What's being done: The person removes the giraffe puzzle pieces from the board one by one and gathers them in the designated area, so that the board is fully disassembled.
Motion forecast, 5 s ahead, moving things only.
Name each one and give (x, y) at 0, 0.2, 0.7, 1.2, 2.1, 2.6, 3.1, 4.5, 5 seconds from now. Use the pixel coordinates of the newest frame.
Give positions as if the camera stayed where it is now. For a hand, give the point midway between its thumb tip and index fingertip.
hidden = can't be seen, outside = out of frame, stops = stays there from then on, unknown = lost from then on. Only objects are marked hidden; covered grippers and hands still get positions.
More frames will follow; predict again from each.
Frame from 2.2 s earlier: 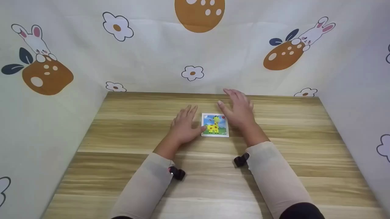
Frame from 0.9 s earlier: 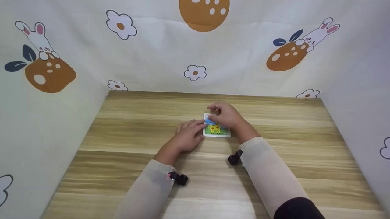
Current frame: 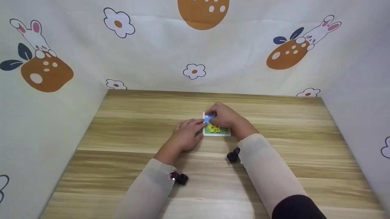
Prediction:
blue puzzle piece with white cloud: (208, 117) (208, 117) (209, 117) (214, 114) (237, 110) stops
right hand: (205, 120) (206, 120) (206, 120) (213, 114) (236, 111) (238, 113) (236, 111) (210, 122) (210, 122)

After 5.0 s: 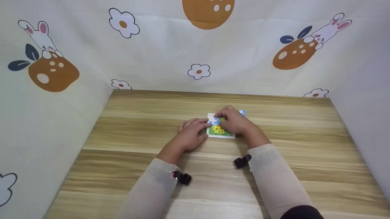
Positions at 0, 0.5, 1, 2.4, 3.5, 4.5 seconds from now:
giraffe head puzzle piece: (221, 119) (221, 120) (222, 118) (253, 110) hidden (255, 114)
right hand: (215, 123) (215, 123) (216, 120) (252, 111) (244, 111) (223, 124)

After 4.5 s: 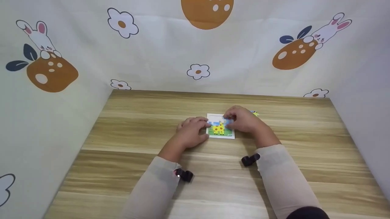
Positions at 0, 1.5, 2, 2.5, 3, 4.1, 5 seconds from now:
blue puzzle piece with red sun: (229, 120) (227, 118) (249, 110) (264, 113) stops
right hand: (222, 124) (227, 119) (248, 112) (264, 114) (264, 116) (221, 117) (210, 128)

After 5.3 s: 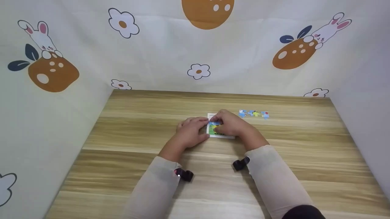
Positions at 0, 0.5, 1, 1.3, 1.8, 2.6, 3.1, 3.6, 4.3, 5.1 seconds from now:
blue puzzle piece with giraffe rump: (213, 125) (214, 124) (221, 117) (236, 112) (246, 118) (244, 121) stops
right hand: (211, 128) (211, 128) (218, 119) (235, 115) (244, 120) (243, 123) (240, 122) (224, 120) (218, 127) (219, 127)

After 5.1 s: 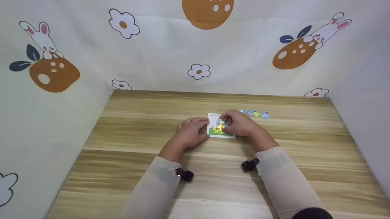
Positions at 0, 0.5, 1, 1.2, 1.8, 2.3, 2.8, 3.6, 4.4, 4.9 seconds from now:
yellow giraffe neck puzzle piece: (221, 125) (222, 123) (244, 118) (254, 117) (255, 122) (255, 123) hidden hidden hidden hidden
right hand: (219, 127) (220, 125) (243, 118) (253, 118) (255, 122) (255, 123) (238, 122) (227, 128) stops

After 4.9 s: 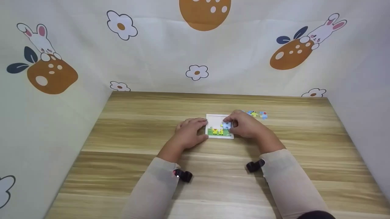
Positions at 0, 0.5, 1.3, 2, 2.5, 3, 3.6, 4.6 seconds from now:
light blue sky puzzle piece: (226, 125) (242, 118) (265, 121) stops
right hand: (225, 128) (241, 120) (264, 123) (263, 123) (239, 119) (212, 124) (210, 132) (210, 134)

